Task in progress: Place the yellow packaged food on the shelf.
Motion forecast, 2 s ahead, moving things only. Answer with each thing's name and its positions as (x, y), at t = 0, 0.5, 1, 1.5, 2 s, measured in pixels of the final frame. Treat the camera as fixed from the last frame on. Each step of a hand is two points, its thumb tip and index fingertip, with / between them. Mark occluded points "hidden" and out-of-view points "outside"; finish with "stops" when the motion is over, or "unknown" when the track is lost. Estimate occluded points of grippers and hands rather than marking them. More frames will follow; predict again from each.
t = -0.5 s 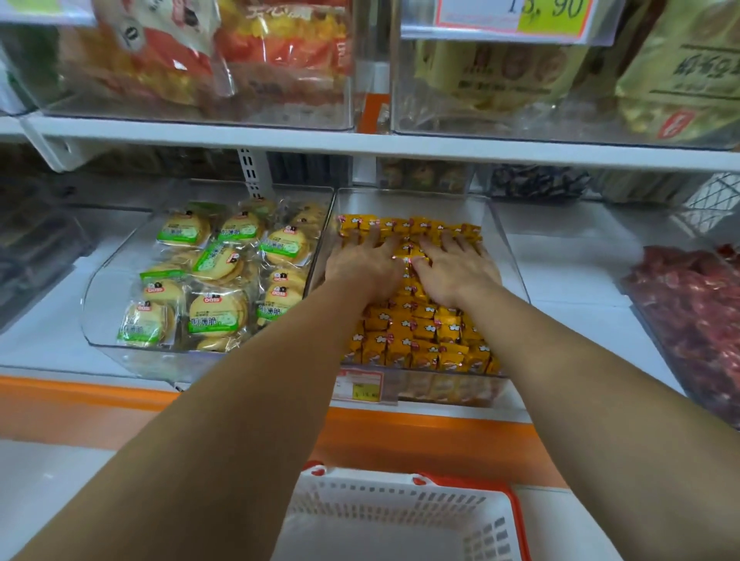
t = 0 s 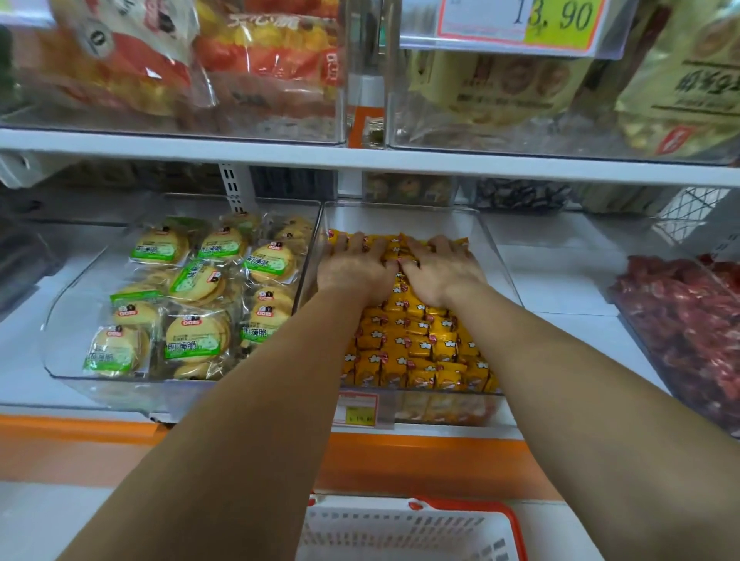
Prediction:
left hand: (391, 256)/(381, 237) (394, 318)/(376, 278) (391, 318)/(383, 281) (395, 415)/(396, 357) (386, 419)/(393, 354)
right hand: (405, 257)/(409, 234) (409, 306)/(421, 266) (404, 315)/(415, 282) (419, 425)/(419, 354) (428, 396)/(414, 356)

